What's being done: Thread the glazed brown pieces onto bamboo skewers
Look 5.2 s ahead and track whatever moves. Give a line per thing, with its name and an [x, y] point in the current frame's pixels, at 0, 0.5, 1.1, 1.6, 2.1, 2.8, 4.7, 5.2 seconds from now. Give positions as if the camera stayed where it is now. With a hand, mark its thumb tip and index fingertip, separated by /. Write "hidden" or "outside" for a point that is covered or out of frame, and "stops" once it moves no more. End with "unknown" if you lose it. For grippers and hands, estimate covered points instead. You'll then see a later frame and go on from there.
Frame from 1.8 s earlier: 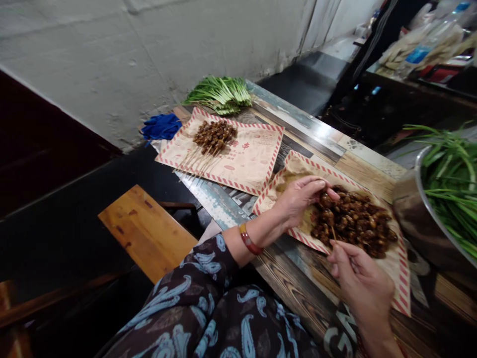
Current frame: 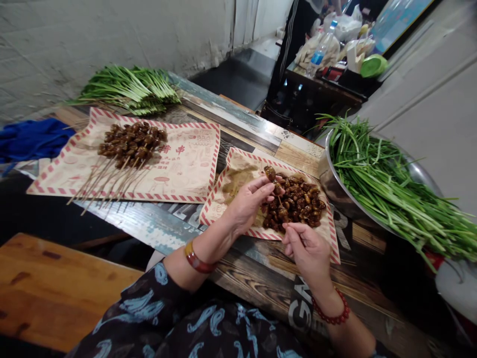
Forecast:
bamboo skewer with glazed brown pieces: [278, 204] [284, 205] [274, 205] [273, 206] [277, 205] [282, 206] [174, 149] [151, 162]
left hand: [279, 185]/[281, 183] [285, 195]/[286, 191] [264, 172]/[271, 173] [268, 178]/[273, 177] [272, 179]/[277, 184] [280, 186]/[281, 186] unknown
right hand: [289, 229]/[283, 228] [290, 228]/[284, 227] [286, 232]/[281, 233] [286, 232]/[281, 233] [288, 229]/[282, 229] [289, 229]/[283, 229] [168, 184]/[190, 186] [145, 183]/[147, 188]

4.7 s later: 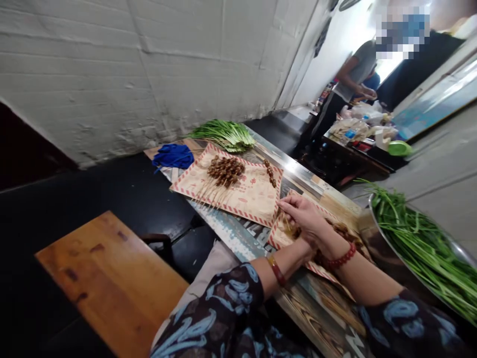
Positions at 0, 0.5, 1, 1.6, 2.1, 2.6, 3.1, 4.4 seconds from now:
bamboo skewer with glazed brown pieces: [272, 180] [239, 182] stops
thin bamboo skewer: hidden hidden hidden hidden hidden hidden [380, 305] [361, 250]
right hand: [274, 202]/[279, 207] [232, 196]/[236, 200] [309, 204]/[309, 209] [396, 314]/[388, 311] [359, 311]/[351, 308] [354, 301]/[347, 297] [355, 300]/[351, 304] [368, 262]/[360, 251]

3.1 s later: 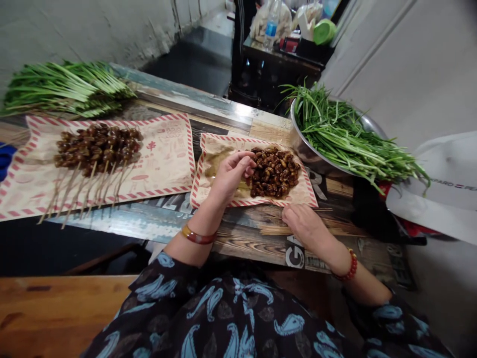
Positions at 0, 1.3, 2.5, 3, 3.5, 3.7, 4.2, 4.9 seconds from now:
thin bamboo skewer: [304, 209] [276, 175] [268, 179] [269, 178] [269, 179] stops
left hand: [252, 157]/[255, 156] [256, 165]/[255, 161] [259, 163]/[257, 163] [260, 164]/[258, 164] [263, 166]/[260, 165] [264, 166]/[261, 165] [264, 166]/[264, 164] [264, 166]/[266, 163]
right hand: [287, 216]/[285, 221] [284, 182]/[276, 176] [276, 191]/[267, 181] [276, 189]/[267, 180] [277, 188]/[267, 183] [276, 187]/[267, 184] [273, 186]/[268, 190] [270, 184]/[265, 188]

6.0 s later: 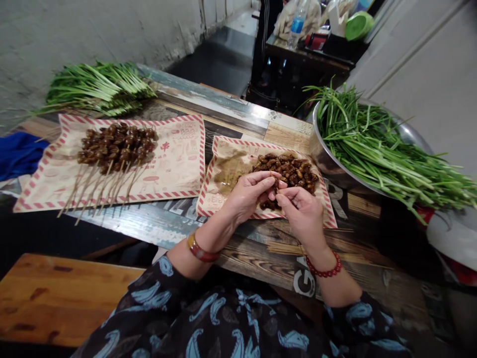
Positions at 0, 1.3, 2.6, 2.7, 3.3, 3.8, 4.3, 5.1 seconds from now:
glazed brown piece: hidden hidden [255, 172] [258, 169] [265, 172] [270, 174] [260, 167] [260, 168]
left hand: [279, 181]/[281, 178] [277, 177]/[277, 183] [260, 180]/[261, 171] [263, 177]/[263, 165] [268, 173]/[266, 168] [272, 176]/[274, 165] [261, 165]/[260, 170] [261, 164]/[260, 171]
right hand: [279, 196]/[277, 199] [284, 203]/[279, 207] [293, 200]/[288, 203] [292, 201]/[287, 204] [287, 203]/[281, 205] [289, 202]/[283, 204] [285, 207]/[278, 206] [284, 208]/[276, 206]

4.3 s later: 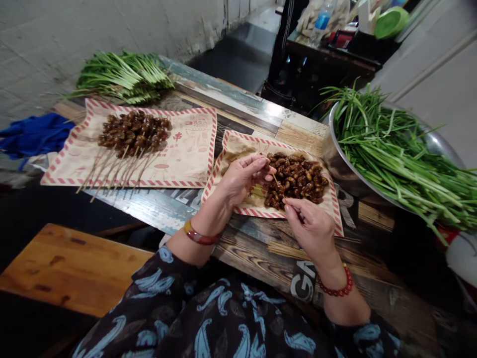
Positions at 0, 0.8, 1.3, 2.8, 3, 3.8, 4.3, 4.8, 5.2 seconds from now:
thin bamboo skewer: [281, 191] [279, 193] [279, 193] [282, 195] [281, 195] [280, 196] [289, 193] stops
glazed brown piece: [268, 163] [268, 164] [268, 165] [276, 171] [276, 172] [278, 176] hidden hidden hidden
left hand: [268, 161]/[268, 166] [269, 161]/[267, 168] [270, 161]/[269, 167] [278, 167]/[281, 166] [278, 169]/[280, 167] [280, 171]/[282, 171] [274, 166]/[276, 161] [237, 163]/[234, 160] [241, 165]/[243, 162]
right hand: [289, 207]/[282, 205] [288, 208]/[279, 206] [288, 207]/[280, 206] [288, 204]/[283, 208] [288, 204]/[283, 209] [284, 197]/[280, 203] [290, 202]/[286, 205] stops

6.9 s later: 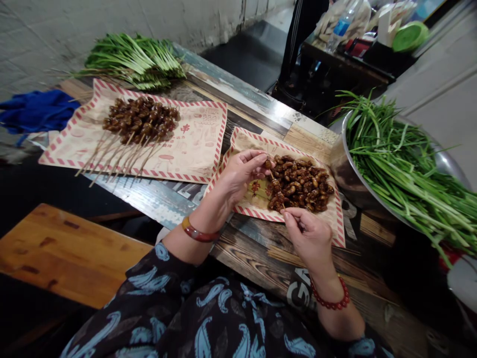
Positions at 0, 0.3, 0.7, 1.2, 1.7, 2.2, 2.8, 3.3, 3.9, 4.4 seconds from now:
thin bamboo skewer: [279, 192] [280, 194] [280, 193] [281, 194] [291, 198] [289, 198] [289, 199] [294, 200] [295, 201] [289, 196]
glazed brown piece: [268, 162] [271, 164] [274, 166] [276, 169] [291, 179] [289, 180] [289, 184] [296, 187] [296, 189] [285, 172]
left hand: [270, 156]/[267, 158] [275, 160]/[271, 161] [275, 163]/[273, 166] [279, 167]/[275, 167] [293, 177]/[290, 182] [293, 175]/[295, 181] [291, 177]/[295, 187] [297, 187]/[293, 193] [298, 189]/[297, 195] [288, 171]/[291, 177]
right hand: [287, 215]/[281, 217] [288, 213]/[282, 216] [288, 213]/[283, 216] [289, 212]/[283, 215] [294, 209]/[288, 213] [291, 208]/[286, 214] [292, 208]/[286, 214] [296, 207]/[290, 213] [297, 206]/[291, 214] [293, 209]/[288, 216]

